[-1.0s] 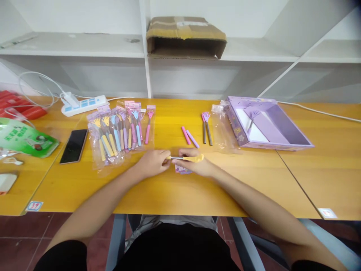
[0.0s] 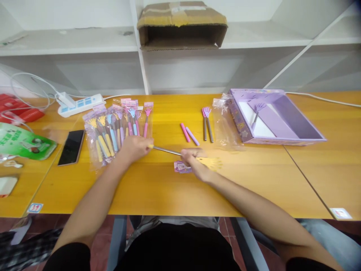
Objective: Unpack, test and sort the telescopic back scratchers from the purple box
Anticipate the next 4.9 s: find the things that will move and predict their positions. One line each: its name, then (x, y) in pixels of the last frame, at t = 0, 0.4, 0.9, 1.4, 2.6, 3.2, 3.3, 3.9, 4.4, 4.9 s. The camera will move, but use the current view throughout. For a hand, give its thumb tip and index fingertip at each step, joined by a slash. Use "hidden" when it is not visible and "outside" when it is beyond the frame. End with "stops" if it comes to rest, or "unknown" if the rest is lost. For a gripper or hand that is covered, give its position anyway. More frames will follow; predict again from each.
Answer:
yellow back scratcher: (189, 156) (241, 105) (212, 120) (210, 124) stops
yellow handle grip: (150, 146) (141, 139) (141, 139) (143, 140) (184, 137) stops
pink back scratcher: (147, 121) (147, 121) (147, 121) (147, 121) (148, 117) (172, 143) (173, 153) (160, 179) stops
pink handle grip: (146, 131) (146, 131) (146, 131) (146, 131) hidden hidden hidden (144, 197) stops
clear plastic wrapper: (147, 123) (147, 123) (147, 123) (147, 123) (149, 118) (175, 140) (177, 151) (161, 179) (159, 180) (162, 179)
pink paper label: (148, 105) (148, 105) (148, 105) (148, 105) (149, 104) (192, 123) (197, 136) (182, 155) (181, 156) (184, 158)
left hand: (148, 142)/(145, 149) (142, 137)/(137, 146) (142, 138)/(136, 146) (143, 140)/(138, 147) (152, 128)/(149, 122) (158, 153)/(165, 135) (161, 160)/(170, 147) (180, 168)/(180, 160) (178, 169)/(181, 158) (179, 170)/(183, 158)
right hand: (185, 150)/(194, 165) (221, 111)/(231, 118) (211, 120)/(212, 121) (207, 124)/(208, 125) (205, 140)/(211, 148) (197, 141)/(202, 129) (195, 144)/(197, 133) (188, 154)/(188, 146) (190, 154)/(191, 149) (189, 158)/(188, 156)

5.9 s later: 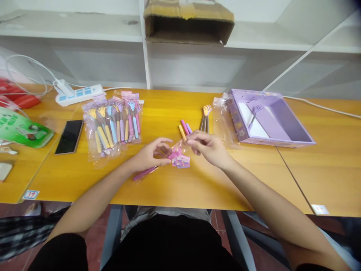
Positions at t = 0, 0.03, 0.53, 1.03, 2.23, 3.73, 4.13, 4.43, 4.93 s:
pink back scratcher: (161, 163) (165, 159) (172, 148) (169, 142) (185, 174) (194, 180) (200, 185) (208, 193) (241, 155)
pink handle grip: (144, 174) (145, 173) (162, 156) (160, 152) (167, 164) (169, 163) (169, 164) (170, 165) (146, 144)
clear plastic wrapper: (165, 159) (172, 151) (268, 74) (226, 121) (223, 122) stops
left hand: (172, 163)/(172, 147) (172, 165)/(173, 151) (174, 161)/(168, 164) (170, 156)/(167, 158) (172, 162)/(164, 166) (167, 151)/(161, 160) (167, 151)/(160, 160) (169, 153)/(162, 161) (146, 141)/(142, 148)
right hand: (190, 141)/(188, 142) (196, 134)/(194, 138) (248, 90)/(255, 95) (230, 104)/(234, 101) (171, 164)/(185, 175) (176, 163)/(185, 179) (180, 170)/(192, 184) (192, 179)/(205, 193) (229, 148)/(240, 159)

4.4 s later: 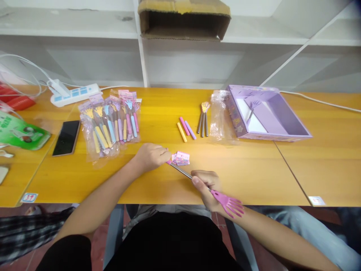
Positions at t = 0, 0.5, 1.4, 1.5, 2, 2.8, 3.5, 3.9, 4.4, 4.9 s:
pink back scratcher: (208, 188) (248, 146) (203, 118) (203, 118) (205, 114) stops
pink handle grip: (169, 162) (147, 141) (145, 136) (146, 132) (178, 128) stops
blue back scratcher: (131, 114) (131, 114) (131, 114) (131, 114) (131, 114) (150, 129) (172, 147) (153, 160) stops
blue handle grip: (134, 126) (134, 126) (134, 126) (134, 126) (134, 126) (146, 140) (157, 153) (133, 173) stops
clear plastic wrapper: hidden hidden (130, 116) (130, 116) (130, 116) (151, 129) (174, 143) (155, 159) (156, 161) (155, 162)
pink paper label: hidden hidden hidden hidden hidden hidden (200, 128) (180, 144) stops
left hand: (168, 150)/(161, 158) (144, 139)/(140, 146) (145, 138)/(144, 141) (145, 138)/(146, 137) (147, 135)/(150, 127) unknown
right hand: (191, 175)/(205, 189) (228, 143)/(238, 154) (203, 114)/(205, 114) (203, 116)/(205, 117) (210, 128)/(213, 133) (207, 129)/(211, 135) (190, 136)/(187, 139) (187, 141)/(191, 132) (179, 147)/(190, 139) (191, 145)/(186, 141)

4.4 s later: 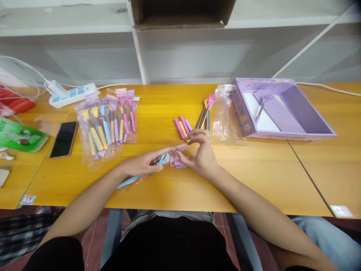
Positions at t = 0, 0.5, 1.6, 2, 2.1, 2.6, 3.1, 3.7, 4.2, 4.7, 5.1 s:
blue back scratcher: (150, 166) (150, 166) (173, 156) (169, 150) (168, 149) (164, 141) (181, 177) (181, 179) (213, 172) (225, 108) (211, 115)
blue handle grip: (128, 181) (128, 180) (158, 164) (158, 157) (158, 155) (158, 148) (162, 157) (166, 166) (148, 146) (156, 155) (157, 154)
clear plastic wrapper: (150, 166) (150, 167) (192, 144) (206, 125) (239, 98) (224, 115) stops
pink paper label: (180, 149) (178, 147) (180, 162) stops
left hand: (166, 168)/(177, 147) (165, 167)/(174, 147) (166, 171)/(167, 167) (166, 163)/(170, 158) (166, 163)/(169, 158) (163, 152)/(165, 151) (170, 172)/(169, 171) (165, 163)/(158, 166) (147, 145)/(146, 150) (155, 153)/(151, 159) (155, 155)/(151, 159)
right hand: (177, 150)/(188, 141) (190, 147)/(184, 144) (215, 128)/(207, 136) (214, 121)/(213, 123) (233, 102)/(233, 109) (230, 97)/(233, 93) (167, 170)/(180, 176) (171, 170)/(183, 179) (210, 161)/(217, 170) (219, 110)/(227, 114) (208, 112)/(211, 111)

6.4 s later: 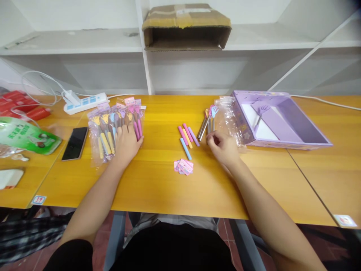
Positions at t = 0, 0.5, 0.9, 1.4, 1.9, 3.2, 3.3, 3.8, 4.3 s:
blue handle grip: (186, 148) (186, 148) (181, 149) (178, 137) stops
pink back scratcher: (135, 120) (136, 120) (141, 122) (152, 123) (181, 146) (155, 158) (157, 156) (187, 151) (186, 149)
pink handle grip: (136, 131) (135, 130) (137, 132) (143, 133) (164, 153) (139, 177) (142, 175) (167, 165) (169, 159)
clear plastic wrapper: (135, 122) (136, 121) (141, 123) (152, 122) (183, 144) (157, 156) (158, 154) (190, 148) (249, 95)
pink paper label: hidden (138, 101) (146, 105) (164, 105) (208, 132) (192, 155) (185, 168) stops
left hand: (141, 137)/(132, 124) (135, 137)/(126, 122) (136, 137)/(128, 123) (138, 138)/(141, 127) (158, 157)/(165, 146) (165, 159)/(165, 142) (164, 158)/(164, 140) (173, 175)/(173, 171) (172, 163)/(170, 168)
right hand: (210, 138)/(207, 140) (200, 145)/(198, 148) (193, 159)/(189, 162) (179, 155)/(176, 147) (199, 136)/(200, 135) (194, 149)/(194, 152) (191, 157)/(191, 160) (222, 126)/(219, 133) (247, 100)/(246, 98)

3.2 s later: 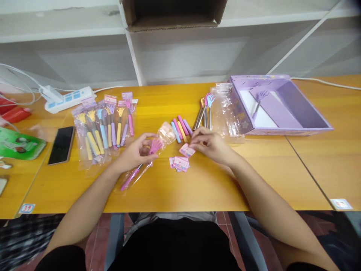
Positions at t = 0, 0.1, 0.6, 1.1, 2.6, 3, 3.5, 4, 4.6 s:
pink back scratcher: (146, 158) (147, 155) (177, 149) (175, 148) (247, 136) (230, 101) (204, 116) (199, 117) (199, 117)
pink handle grip: (131, 178) (133, 177) (162, 163) (164, 156) (130, 138) (138, 142) (144, 142) (176, 140) (176, 140)
clear plastic wrapper: (148, 156) (148, 154) (182, 145) (248, 79) (225, 102) stops
pink paper label: (187, 150) (181, 164) stops
left hand: (158, 157)/(158, 138) (157, 156)/(156, 136) (168, 174)/(168, 168) (165, 161)/(165, 165) (137, 139)/(130, 145) (144, 143)/(136, 149) (147, 144)/(140, 148) (148, 141)/(148, 128) (132, 136)/(122, 121)
right hand: (189, 144)/(189, 147) (185, 153)/(187, 155) (218, 117)/(214, 124) (245, 85)/(244, 83) (220, 125)/(221, 141) (218, 110)/(224, 111) (207, 112)/(210, 109) (215, 121)/(218, 124) (210, 124)/(213, 127)

